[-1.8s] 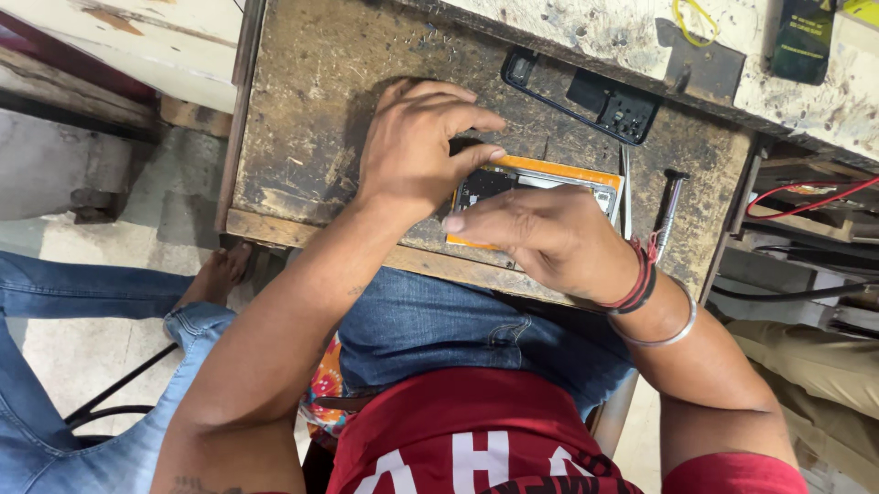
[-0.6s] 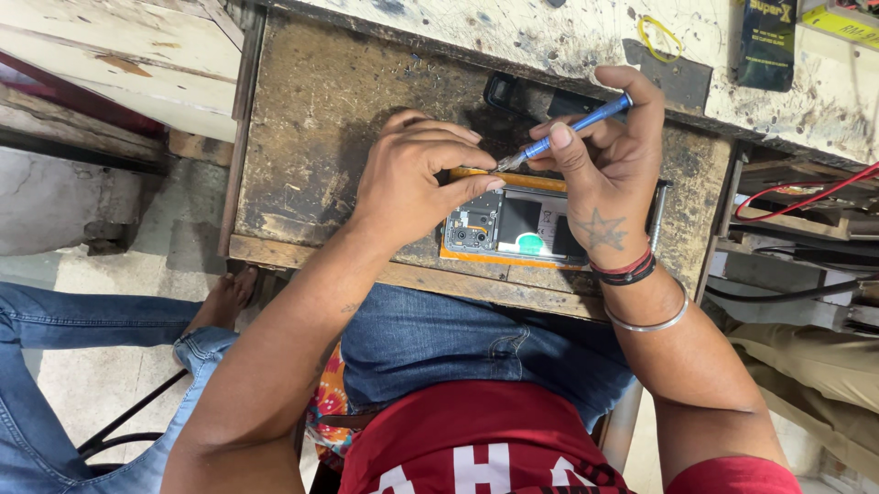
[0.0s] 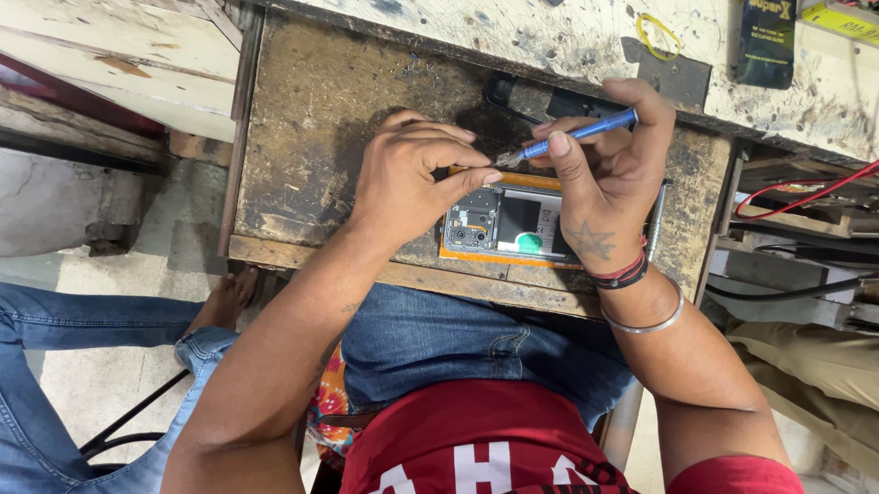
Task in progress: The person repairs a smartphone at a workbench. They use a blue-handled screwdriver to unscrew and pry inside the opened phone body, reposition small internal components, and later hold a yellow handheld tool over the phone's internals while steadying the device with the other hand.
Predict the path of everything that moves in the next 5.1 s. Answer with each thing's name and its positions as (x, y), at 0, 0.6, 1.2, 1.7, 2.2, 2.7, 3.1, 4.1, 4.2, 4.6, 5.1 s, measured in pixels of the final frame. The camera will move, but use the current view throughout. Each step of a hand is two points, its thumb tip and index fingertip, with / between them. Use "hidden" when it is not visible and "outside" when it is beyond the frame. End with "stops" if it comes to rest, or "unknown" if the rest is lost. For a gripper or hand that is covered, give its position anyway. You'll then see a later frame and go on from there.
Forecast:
blue-handled precision screwdriver: (566, 137) (564, 143) (577, 144) (507, 231) hidden hidden hidden (570, 144) stops
left hand: (498, 180)/(483, 166) (497, 177)/(484, 163) (498, 185)/(488, 143) (493, 192)/(492, 149) (493, 197)/(491, 155) (492, 194)/(491, 156) (493, 194)/(492, 156) (497, 205)/(498, 163) (503, 203)/(494, 168) (501, 181)/(490, 165) (496, 179)/(488, 165)
right hand: (556, 136)/(606, 99) (554, 142)/(608, 109) (570, 142)/(633, 104) (491, 244)/(506, 196) (484, 268)/(475, 248) (481, 257)/(465, 236) (477, 253)/(462, 234) (558, 143)/(610, 103) (557, 141)/(607, 107) (559, 138)/(608, 105) (559, 145)/(616, 117)

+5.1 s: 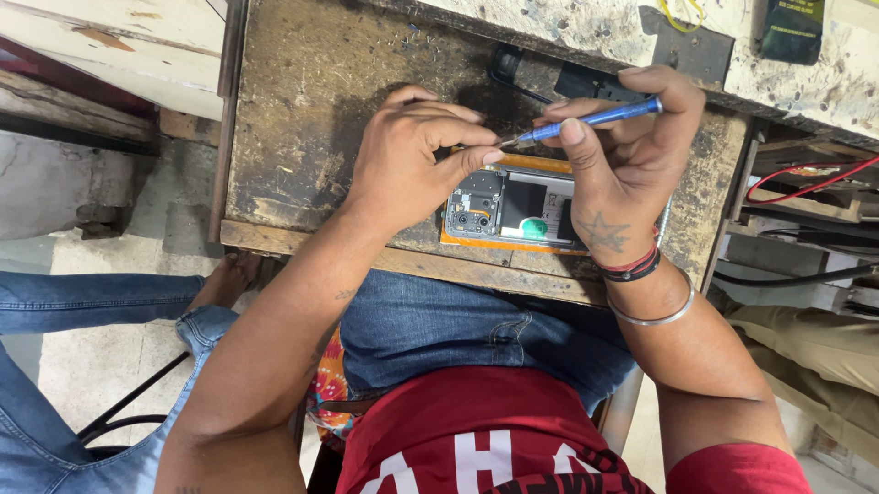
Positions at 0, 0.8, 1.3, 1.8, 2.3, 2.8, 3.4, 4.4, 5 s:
blue-handled precision screwdriver: (580, 125) (574, 134) (724, 168) (682, 205) (679, 205) (661, 214) (651, 208) (647, 205) (655, 201)
left hand: (500, 158)/(491, 142) (504, 158)/(490, 144) (506, 199)/(510, 140) (510, 203)/(511, 157) stops
right hand: (568, 120)/(631, 89) (555, 135)/(617, 106) (696, 160)/(802, 133) (656, 205)/(734, 178) (659, 200)/(733, 169) (640, 220)/(694, 183) (640, 214)/(677, 177) (629, 211)/(666, 173) (629, 203)/(686, 168)

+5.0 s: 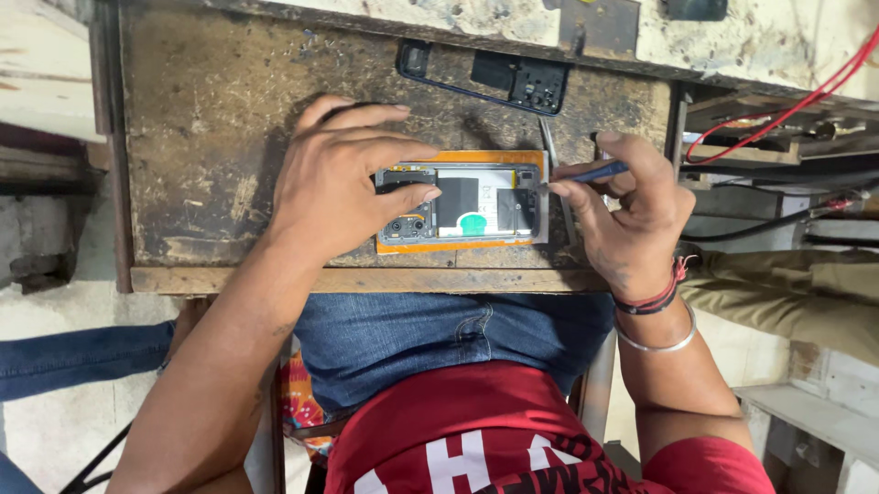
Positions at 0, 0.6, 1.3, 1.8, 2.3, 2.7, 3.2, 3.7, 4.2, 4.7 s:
blue-handled precision screwdriver: (584, 177) (597, 163) hidden hidden hidden (543, 83) (514, 96) stops
left hand: (434, 199)/(428, 155) (432, 196)/(428, 156) (429, 193)/(424, 148) (429, 193)/(425, 146) (429, 192)/(425, 144) (430, 198)/(426, 150) (427, 163)/(418, 102) (444, 135)/(432, 115) (436, 132)/(429, 117) (435, 129)/(428, 114)
right hand: (561, 182)/(605, 141) (565, 173)/(629, 121) unknown

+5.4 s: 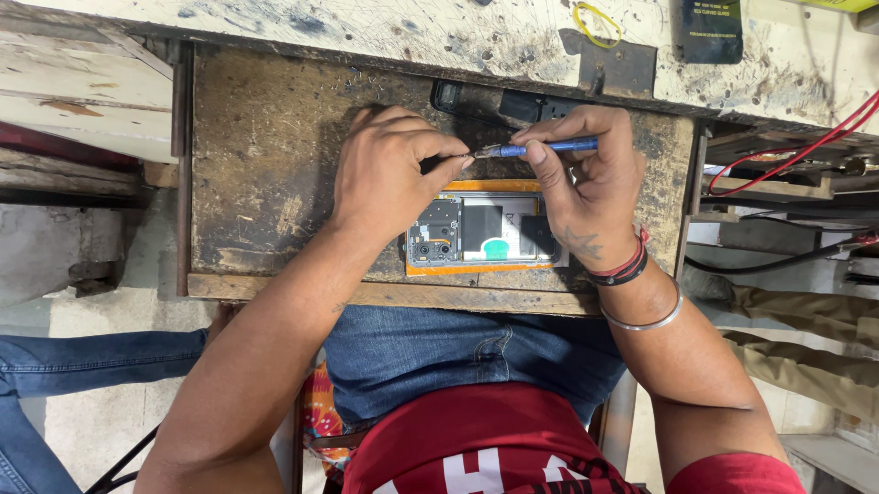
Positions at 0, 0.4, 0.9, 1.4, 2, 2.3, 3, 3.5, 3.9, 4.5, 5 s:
blue-handled precision screwdriver: (537, 148) (537, 150) (538, 146) (538, 146) (539, 147) (536, 155) (537, 154) (541, 150) (602, 145) (618, 188) (578, 201)
left hand: (466, 164)/(458, 152) (469, 164)/(462, 149) (468, 160)/(464, 146) (469, 160)/(465, 146) (467, 161)/(465, 146) (467, 167)/(463, 152) (475, 165)/(467, 152) (477, 157)/(471, 146) (473, 159)/(467, 152) (481, 207)/(483, 198) (479, 205)/(480, 196)
right hand: (529, 144)/(562, 129) (531, 143)/(563, 129) (532, 141)/(564, 132) (531, 141)/(565, 125) (531, 141)/(565, 132) (527, 147)/(563, 136) (528, 147)/(563, 133) (535, 142)/(568, 136) (586, 137)/(648, 116) (600, 182)/(658, 163) (573, 208)/(594, 177)

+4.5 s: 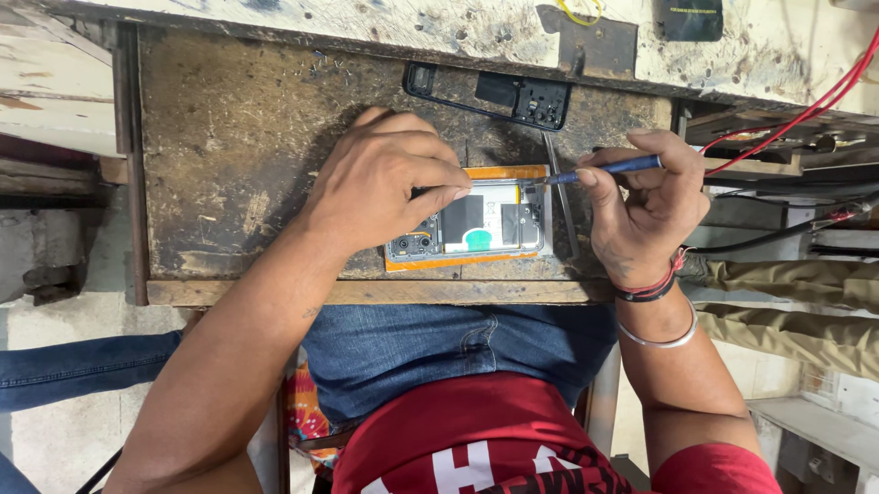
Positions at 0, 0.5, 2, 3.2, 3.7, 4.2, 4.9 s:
blue-handled precision screwdriver: (600, 170) (561, 185) (574, 166) (552, 162) (548, 167) (545, 167) (611, 169)
left hand: (460, 195)/(462, 185) (458, 193)/(459, 184) (458, 195)/(460, 184) (461, 180)/(462, 160) (463, 181)/(461, 160) (462, 175)/(467, 153) (460, 196)/(465, 191)
right hand: (582, 164)/(641, 142) (556, 193)/(577, 160) (552, 165)/(595, 119) (537, 166)/(600, 153) (535, 173)/(596, 160) (535, 172)/(593, 157) (590, 170)/(659, 136)

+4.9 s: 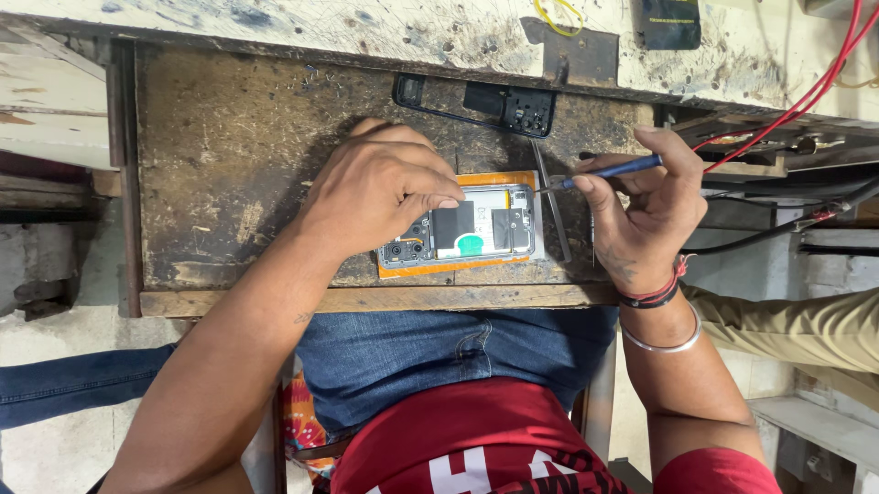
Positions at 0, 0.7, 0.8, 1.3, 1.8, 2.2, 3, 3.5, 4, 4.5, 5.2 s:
blue-handled precision screwdriver: (599, 174) (565, 187) (579, 179) (574, 173) (568, 174) (569, 172) (525, 180) (522, 184) (522, 182) (607, 204) (590, 223)
right hand: (579, 175)/(645, 141) (560, 192)/(572, 162) (567, 177)/(597, 141) (560, 174)/(589, 129) (556, 188)/(578, 134) (553, 178)/(585, 124) (504, 186)/(560, 159) (502, 193)/(554, 168) (504, 189)/(556, 166) (583, 210)/(661, 173) (568, 229)/(630, 192)

